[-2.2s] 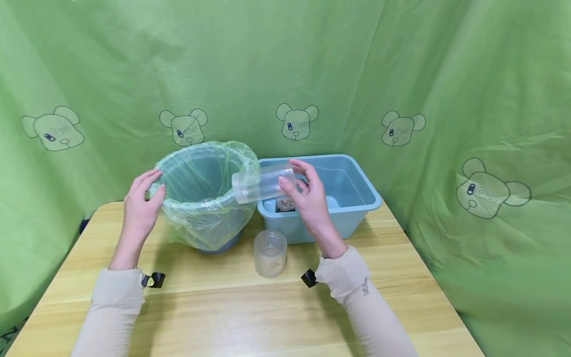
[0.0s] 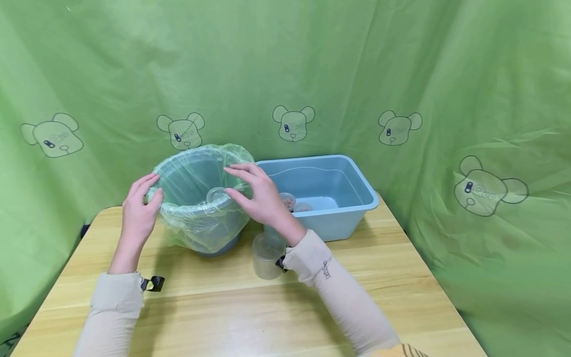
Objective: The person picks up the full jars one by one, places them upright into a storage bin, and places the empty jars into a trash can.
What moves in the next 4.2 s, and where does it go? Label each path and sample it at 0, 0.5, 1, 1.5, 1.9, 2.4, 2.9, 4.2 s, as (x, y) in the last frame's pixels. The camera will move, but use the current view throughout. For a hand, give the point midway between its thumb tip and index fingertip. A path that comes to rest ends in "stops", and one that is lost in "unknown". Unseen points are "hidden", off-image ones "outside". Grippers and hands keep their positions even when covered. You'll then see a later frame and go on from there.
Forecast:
right hand: (241, 179) (254, 193) (271, 222) (274, 238) (274, 244) (281, 248) (276, 253) (273, 250)

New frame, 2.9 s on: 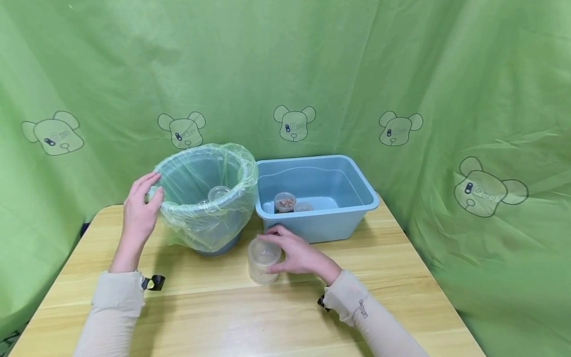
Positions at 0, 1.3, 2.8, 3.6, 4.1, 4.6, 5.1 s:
wide clear plastic jar: (264, 260) (260, 261) (237, 217) (233, 181) (224, 172) (222, 175) (220, 168)
right hand: (276, 252) (273, 250) (261, 204) (269, 170) (249, 166) (243, 165) (240, 159)

